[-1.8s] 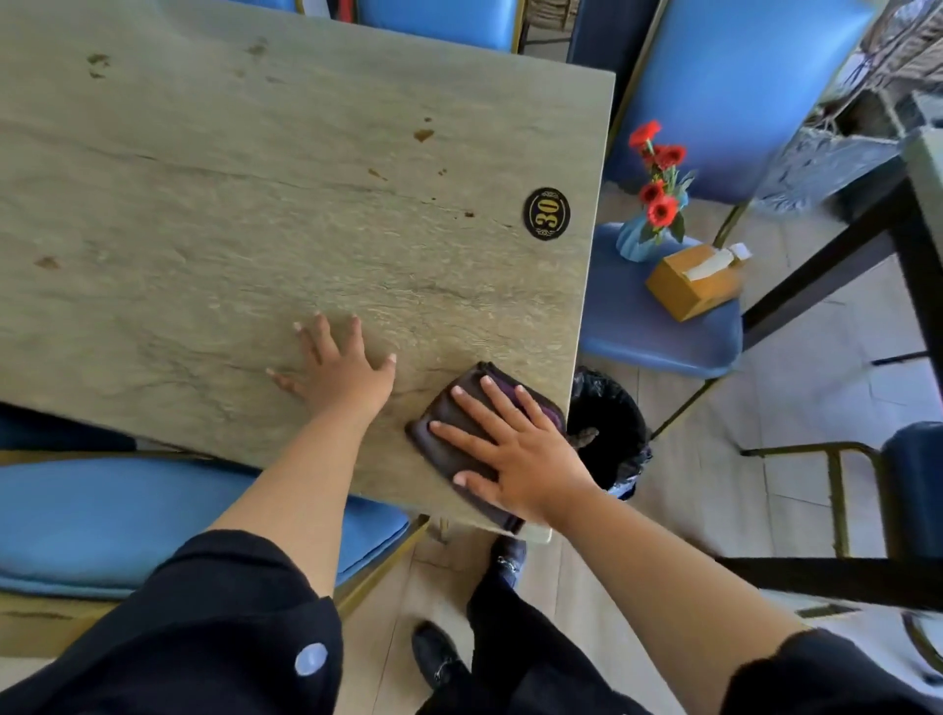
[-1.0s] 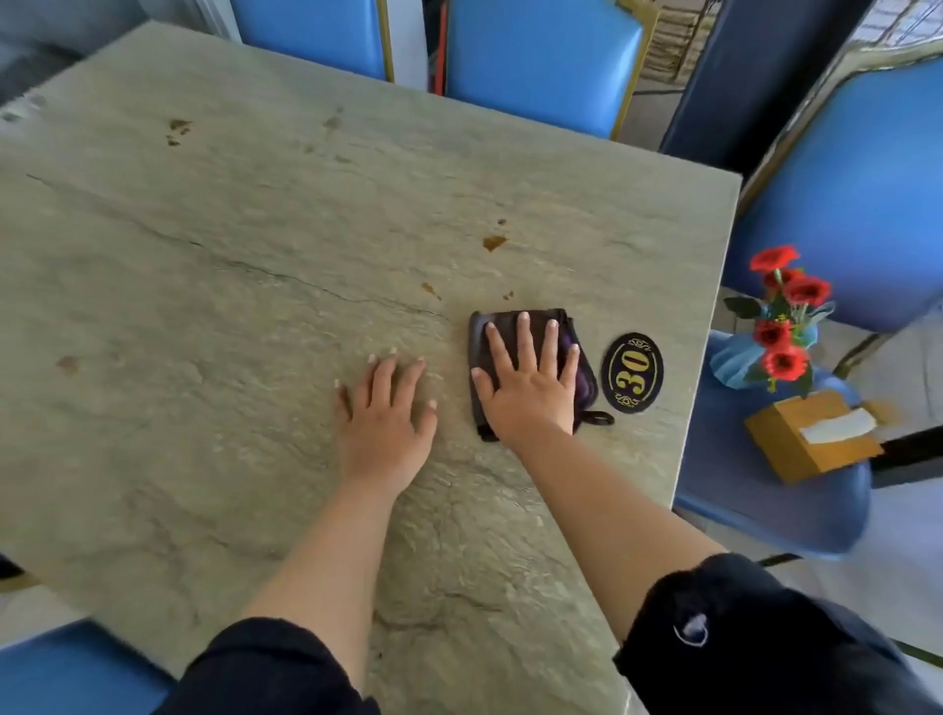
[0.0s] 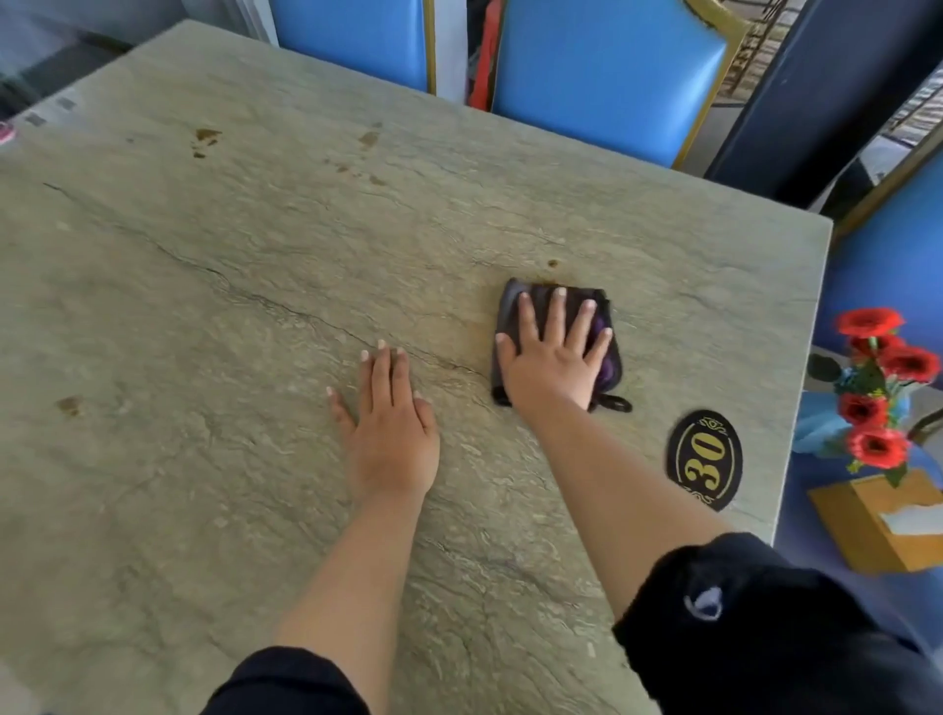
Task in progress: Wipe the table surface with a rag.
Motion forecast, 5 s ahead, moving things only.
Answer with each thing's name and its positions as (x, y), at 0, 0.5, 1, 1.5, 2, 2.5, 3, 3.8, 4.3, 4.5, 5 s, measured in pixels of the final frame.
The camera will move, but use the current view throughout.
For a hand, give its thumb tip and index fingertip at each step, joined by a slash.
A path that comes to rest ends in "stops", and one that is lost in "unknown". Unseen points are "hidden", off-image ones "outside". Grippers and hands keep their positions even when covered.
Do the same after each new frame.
dark folded rag: (556, 343) (595, 436) (562, 449) (581, 336) (592, 259) (529, 364) (427, 419) (372, 637) (330, 615) (313, 616) (222, 491)
left hand: (411, 396)/(393, 350) (404, 392)/(391, 350) (627, 458)/(608, 406) (626, 354)/(636, 300) (633, 274)/(653, 236) (572, 361)/(561, 313) (474, 417)/(459, 364) (418, 696)/(455, 616) (364, 663)/(398, 583) (264, 518)/(288, 458) (167, 443)/(209, 418)
right hand: (501, 335)/(521, 295) (537, 419)/(569, 370) (666, 414)/(657, 366) (656, 336)/(664, 293) (658, 325)/(669, 285) (654, 329)/(661, 294) (568, 419)/(572, 370) (511, 663)/(523, 585) (430, 657)/(447, 576) (312, 609)/(337, 542) (174, 491)/(212, 431)

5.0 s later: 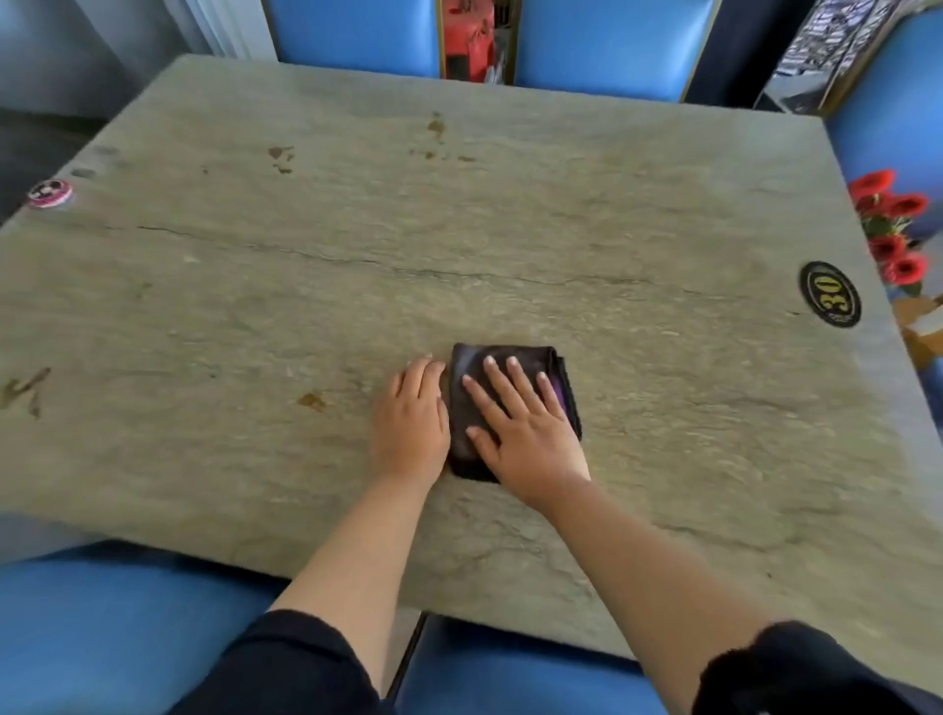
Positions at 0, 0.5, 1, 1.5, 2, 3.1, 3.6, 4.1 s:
dark folded rag: (511, 411) (495, 281) (490, 333) (520, 395) (450, 381) (281, 380) (223, 320) (208, 339)
left hand: (434, 395)/(439, 375) (427, 354)/(413, 315) (402, 335)/(408, 303) (403, 337)/(407, 296) (472, 406)/(483, 360) (283, 407)/(316, 367) (228, 341)/(257, 303) (203, 363)/(246, 331)
right hand: (475, 422)/(473, 372) (460, 281)/(474, 247) (451, 327)/(479, 292) (484, 371)/(525, 341) (520, 414)/(543, 379) (404, 398)/(431, 367) (325, 364)/(353, 328) (295, 375)/(326, 334)

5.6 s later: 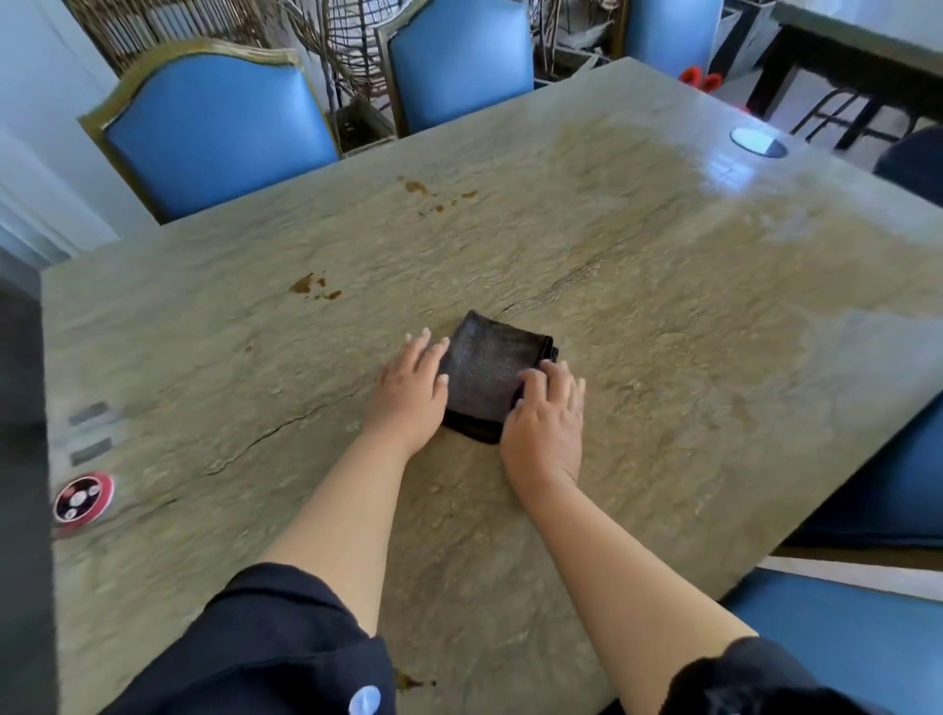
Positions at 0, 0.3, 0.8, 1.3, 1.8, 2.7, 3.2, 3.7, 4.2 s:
dark folded rag: (495, 377) (496, 347) (488, 286) (468, 241) (429, 213) (434, 227) (434, 282) (414, 273) (358, 286)
left hand: (440, 373)/(442, 335) (398, 361)/(384, 321) (400, 289)/(388, 255) (388, 251)/(379, 237) (387, 251)/(361, 223) (381, 255)/(358, 229) (374, 252)/(361, 231) (430, 273)/(430, 243) (373, 286)/(379, 258)
right hand: (526, 407)/(525, 381) (457, 350)/(488, 311) (455, 296)/(466, 262) (440, 252)/(443, 221) (404, 222)/(402, 195) (404, 238)/(407, 212) (406, 295)/(404, 262) (500, 281)/(511, 261) (413, 299)/(428, 274)

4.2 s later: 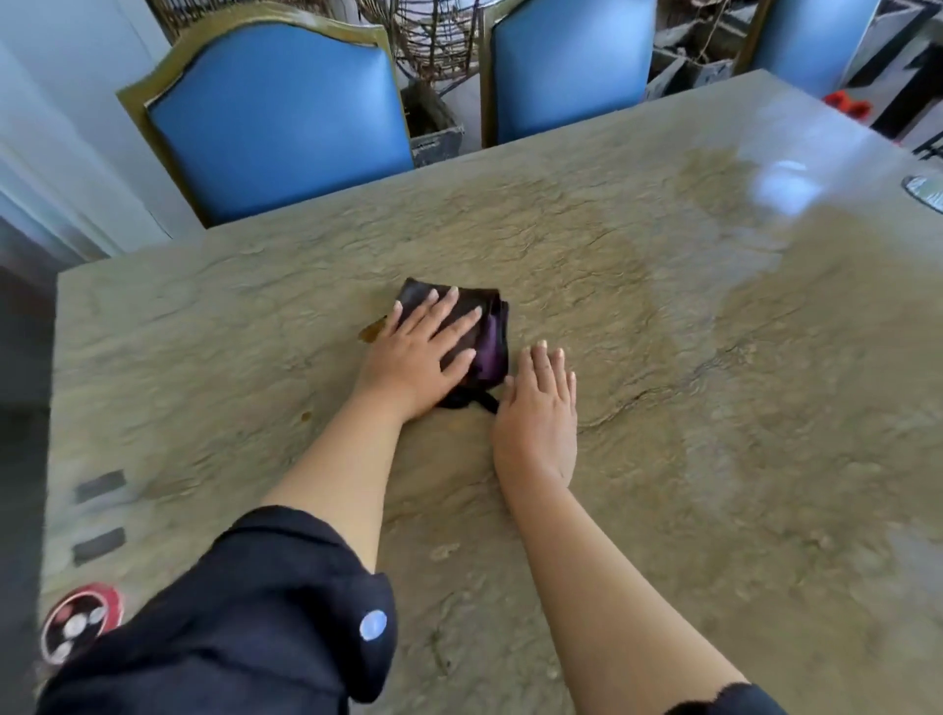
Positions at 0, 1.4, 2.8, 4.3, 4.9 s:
dark folded rag: (446, 343) (284, 471) (531, 701) outside outside
left hand: (469, 350)/(473, 308) (326, 473)/(294, 424) outside/(563, 621) outside outside/(445, 643)
right hand: (520, 373)/(538, 339) (425, 437)/(437, 392) (630, 635)/(595, 582) outside outside/(506, 655)

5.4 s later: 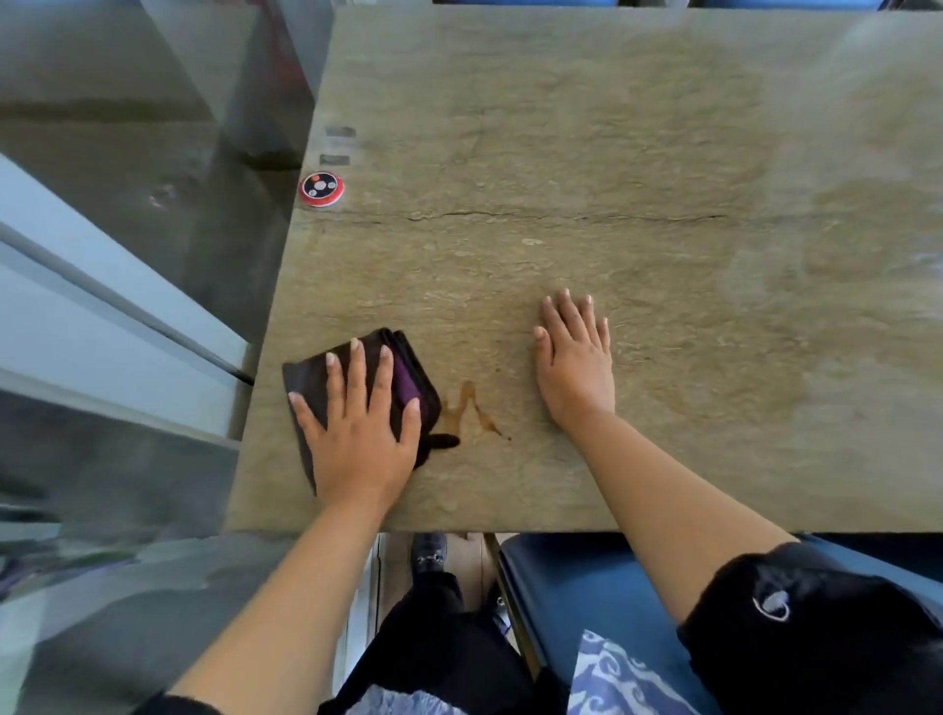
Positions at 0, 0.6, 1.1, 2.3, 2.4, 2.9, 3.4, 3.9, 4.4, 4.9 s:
dark folded rag: (361, 408) (386, 449) (510, 418) (636, 412) (641, 413) (669, 461) (726, 461) (844, 468) (892, 467) (940, 409)
left hand: (408, 401)/(379, 350) (432, 455)/(416, 392) (558, 418)/(542, 361) (688, 412)/(668, 355) (651, 385)/(631, 337) (563, 372)/(549, 332) (660, 367)/(640, 332) (762, 364)/(752, 328) (796, 379)/(765, 329) (782, 364)/(760, 333)
right hand: (541, 326)/(549, 296) (540, 341)/(550, 311) (580, 362)/(570, 323) (685, 337)/(662, 312) (684, 348)/(662, 318) (658, 504)/(610, 458) (713, 506)/(660, 453) (806, 498)/(774, 439) (838, 474)/(840, 409) (879, 384)/(910, 342)

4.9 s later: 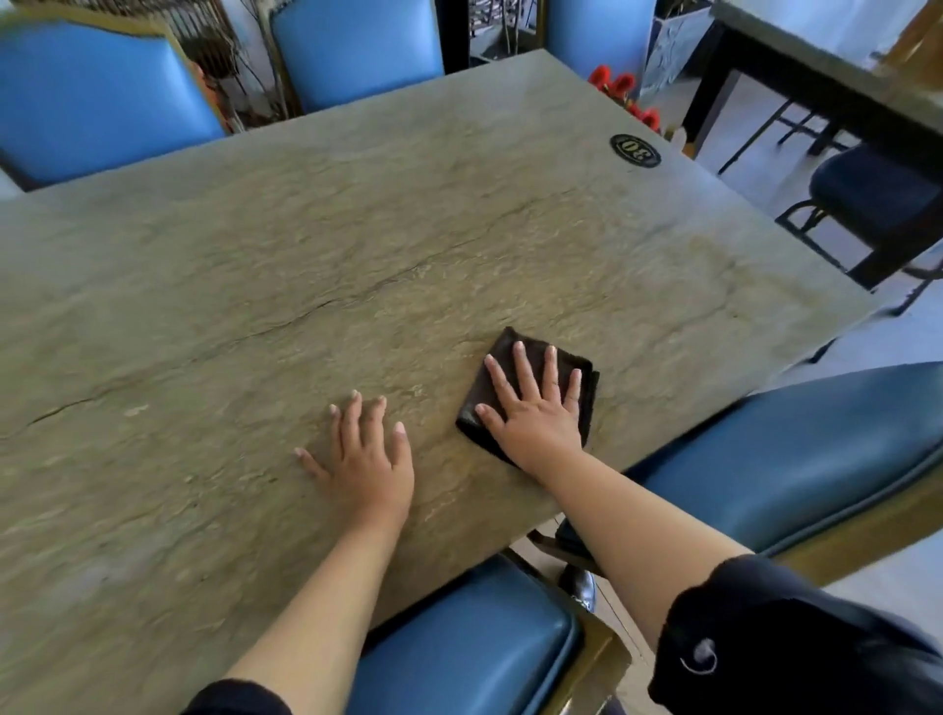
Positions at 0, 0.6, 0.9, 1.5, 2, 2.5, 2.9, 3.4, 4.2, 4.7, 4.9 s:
dark folded rag: (529, 401) (493, 351) (592, 379) (620, 364) (645, 384) (698, 339) (692, 285) (711, 268) (783, 261) (831, 283) (851, 291)
left hand: (393, 426)/(379, 399) (546, 326)/(514, 299) (647, 390)/(640, 346) (665, 380)/(676, 340) (698, 402)/(702, 358) (741, 356)/(747, 316) (736, 286)/(728, 252) (753, 283)/(761, 247) (842, 266)/(831, 240) (889, 318)/(872, 278) (897, 294)/(893, 282)
right hand: (476, 403)/(489, 354) (616, 296)/(610, 270) (653, 288)/(650, 259) (708, 289)/(682, 263) (767, 313)/(732, 274) (783, 282)/(752, 261) (796, 274)/(763, 257) (843, 261)/(817, 241) (887, 252)/(854, 256) (893, 258)/(875, 258) (905, 253)/(882, 256)

